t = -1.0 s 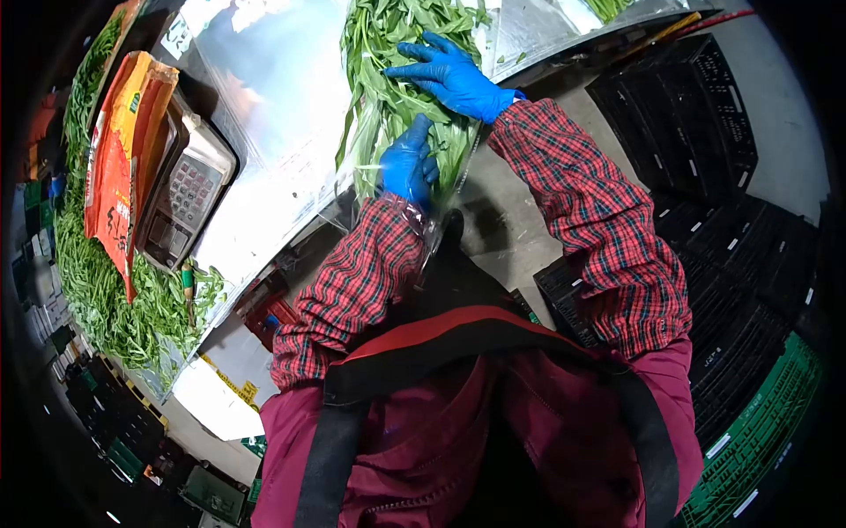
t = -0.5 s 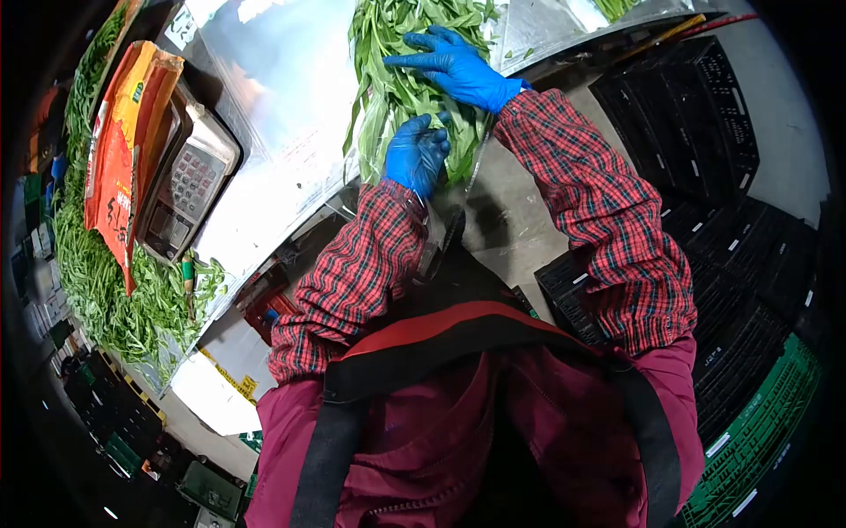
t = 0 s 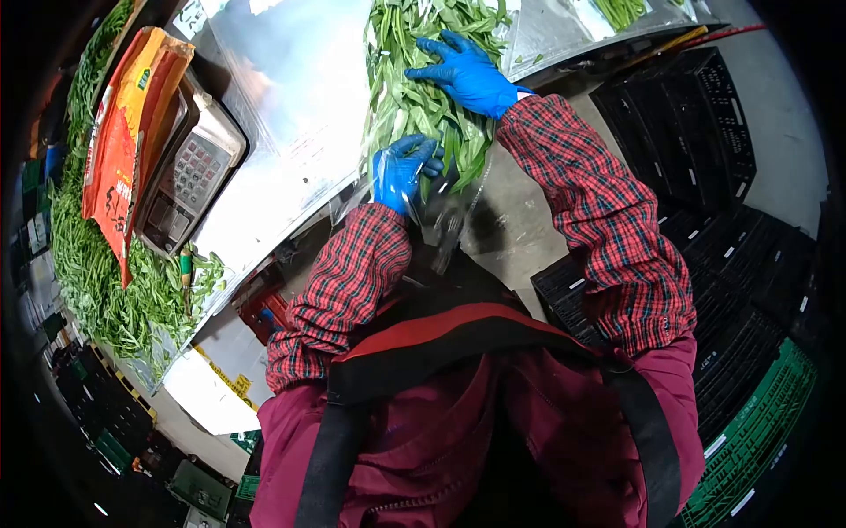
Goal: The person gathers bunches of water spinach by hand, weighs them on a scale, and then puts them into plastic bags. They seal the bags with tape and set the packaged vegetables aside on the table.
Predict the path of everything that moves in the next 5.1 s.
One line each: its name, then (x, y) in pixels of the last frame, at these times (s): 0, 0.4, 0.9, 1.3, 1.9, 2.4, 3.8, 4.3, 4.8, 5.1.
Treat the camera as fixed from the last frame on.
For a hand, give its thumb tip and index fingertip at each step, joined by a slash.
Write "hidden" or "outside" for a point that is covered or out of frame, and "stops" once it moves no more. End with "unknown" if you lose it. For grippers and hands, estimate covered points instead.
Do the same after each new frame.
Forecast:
clear plastic bag of water spinach: (434, 77) (430, 75) (435, 67) (438, 65) (447, 27) outside hidden outside (404, 42) (401, 61)
left hand: (434, 140)/(436, 140) (277, 297)/(282, 293) (308, 222)/(322, 196) (341, 148)/(336, 159) (384, 61)/(398, 60) unknown
right hand: (439, 75)/(409, 74) (484, 91)/(477, 62) (481, 230)/(460, 214) (509, 161)/(494, 170) (518, 134)/(513, 134) (476, 17)/outside outside (499, 7)/(482, 3) outside (390, 18)/outside

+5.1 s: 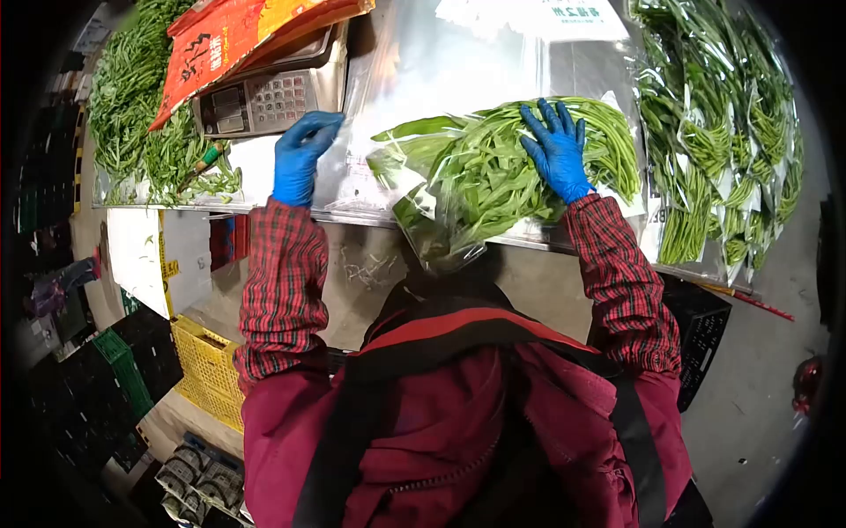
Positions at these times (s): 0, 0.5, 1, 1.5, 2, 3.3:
clear plastic bag of water spinach: (500, 172) (487, 179) (494, 176) (494, 170) (501, 175) (457, 159)
left hand: (341, 134)/(342, 124) (410, 198)/(419, 188) (326, 263)/(332, 258) (331, 260)/(334, 256) (338, 293)/(340, 287) (349, 303)/(362, 280)
right hand: (524, 140)/(524, 110) (523, 140)/(520, 113) (589, 171)/(596, 155) (602, 209)/(579, 224) (642, 44)/(638, 57) (604, 191)/(592, 186)

